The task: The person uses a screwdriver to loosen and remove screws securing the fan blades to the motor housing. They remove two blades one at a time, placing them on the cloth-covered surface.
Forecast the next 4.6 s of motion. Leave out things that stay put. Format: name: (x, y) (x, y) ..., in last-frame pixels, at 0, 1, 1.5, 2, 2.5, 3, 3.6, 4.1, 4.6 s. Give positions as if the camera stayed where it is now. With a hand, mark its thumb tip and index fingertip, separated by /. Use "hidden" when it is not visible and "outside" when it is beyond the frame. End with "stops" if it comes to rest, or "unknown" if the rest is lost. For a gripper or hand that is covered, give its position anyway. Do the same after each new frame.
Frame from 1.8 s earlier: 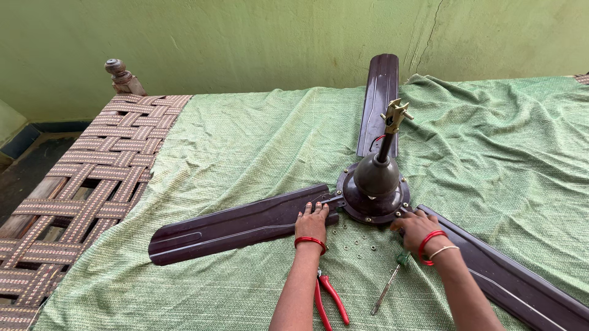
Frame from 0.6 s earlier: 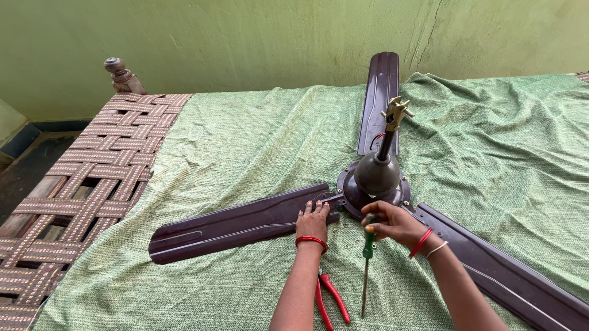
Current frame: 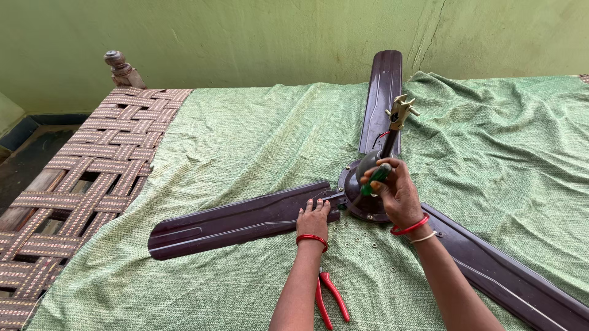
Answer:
green-handled screwdriver: (364, 191) (349, 171) (343, 168) (344, 167) (345, 166) (339, 160) (339, 166) (332, 154) (339, 165)
right hand: (371, 185)/(376, 167) (352, 163)/(356, 147) (332, 151)/(346, 139) (337, 149)/(346, 141) (335, 151)/(344, 140) (319, 153)/(333, 153) (327, 134)/(337, 154) (314, 144)/(330, 142) (326, 156)/(334, 148)

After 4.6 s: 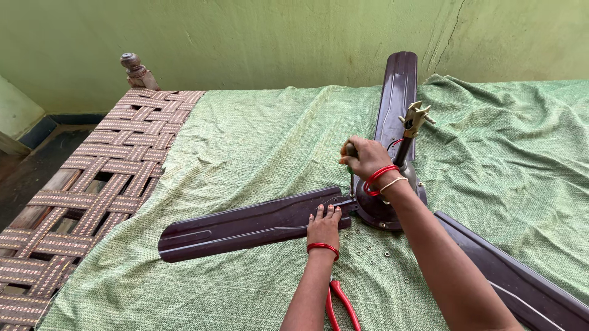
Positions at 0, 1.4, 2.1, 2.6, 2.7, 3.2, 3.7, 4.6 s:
right hand: (339, 163)/(347, 154) (348, 152)/(358, 142) (348, 156)/(356, 139) (344, 156)/(351, 142) (347, 156)/(351, 139) (349, 154)/(350, 137) (346, 154)/(349, 138) (343, 154)/(345, 142)

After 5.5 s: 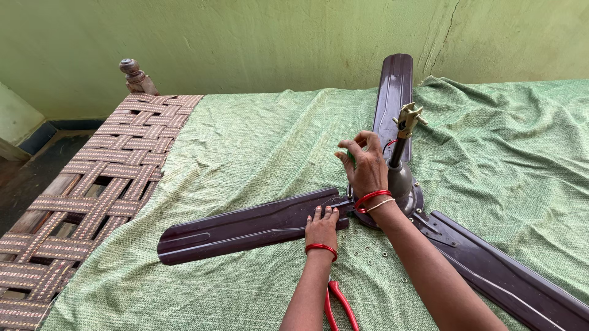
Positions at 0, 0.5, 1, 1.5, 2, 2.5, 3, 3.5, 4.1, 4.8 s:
green-handled screwdriver: (350, 167) (349, 169) (348, 167) (348, 167) (350, 167) (350, 168) (351, 166) (352, 167) (361, 202) (387, 229)
right hand: (338, 154)/(341, 145) (340, 154)/(344, 142) (345, 151)/(343, 137) (339, 156)/(343, 139) (340, 156)/(344, 140) (339, 157)/(350, 138) (345, 156)/(352, 141) (349, 159)/(352, 137) (365, 175)/(367, 162) (409, 207)/(416, 200)

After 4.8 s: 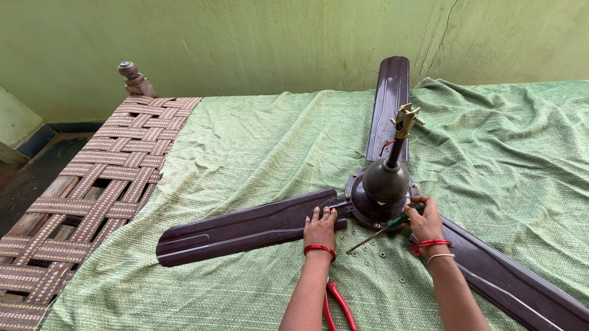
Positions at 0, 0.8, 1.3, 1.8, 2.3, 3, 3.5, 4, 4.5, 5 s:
left hand: (326, 223)/(334, 209) (329, 228)/(333, 205) (349, 199)/(345, 183) (342, 198)/(345, 186) (345, 196)/(348, 191) (339, 201)/(343, 186) (336, 208)/(336, 189) (343, 201)/(343, 185) (345, 196)/(345, 189) (341, 198)/(346, 191)
right hand: (406, 206)/(413, 199) (413, 225)/(414, 211) (377, 211)/(374, 207) (359, 210)/(352, 196) (359, 211)/(352, 197) (357, 204)/(351, 191) (348, 198)/(350, 193) (355, 213)/(351, 204) stops

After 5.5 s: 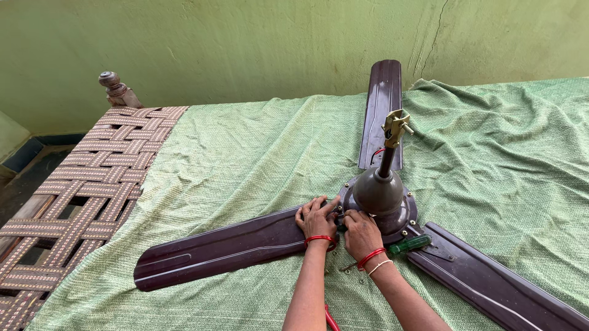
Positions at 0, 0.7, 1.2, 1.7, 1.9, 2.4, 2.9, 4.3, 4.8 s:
small metal screw: hidden hidden (340, 209) (341, 208) hidden hidden hidden (324, 268) (324, 267)
left hand: (334, 216)/(339, 201) (339, 212)/(338, 200) (342, 213)/(337, 205) (343, 213)/(339, 209) (339, 212)/(341, 206) (342, 210)/(342, 204) (338, 211)/(337, 209) (325, 267)/(330, 258) (323, 264)/(329, 255)
right hand: (348, 231)/(346, 223) (349, 231)/(345, 223) (347, 230)/(345, 222) (347, 230)/(345, 221) (347, 230)/(345, 221) (347, 230)/(346, 222) (349, 231)/(347, 223) (367, 261)/(368, 249) (370, 262)/(368, 249)

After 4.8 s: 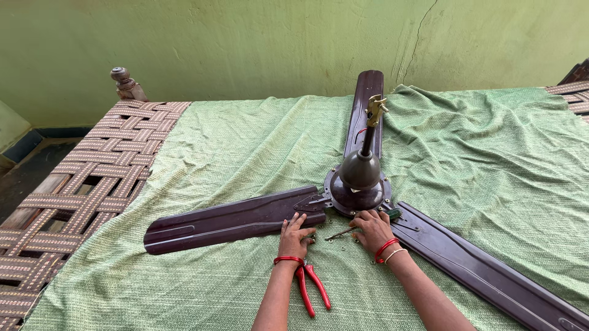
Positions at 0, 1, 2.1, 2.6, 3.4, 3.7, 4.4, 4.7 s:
dark brown fan blade: (235, 221) (232, 221) (251, 159) (266, 157) (261, 170) stops
left hand: (311, 239)/(317, 231) (289, 241)/(270, 191) (262, 196)/(249, 164) (269, 195)/(270, 191) (268, 208)/(254, 199) (275, 220)/(255, 197) (273, 219)/(260, 205) (285, 224)/(260, 206)
right hand: (352, 236)/(351, 226) (308, 230)/(307, 197) (286, 217)/(304, 171) (263, 208)/(302, 185) (277, 225)/(283, 203) (291, 223)/(289, 206) (393, 215)/(384, 205) (392, 221)/(387, 206)

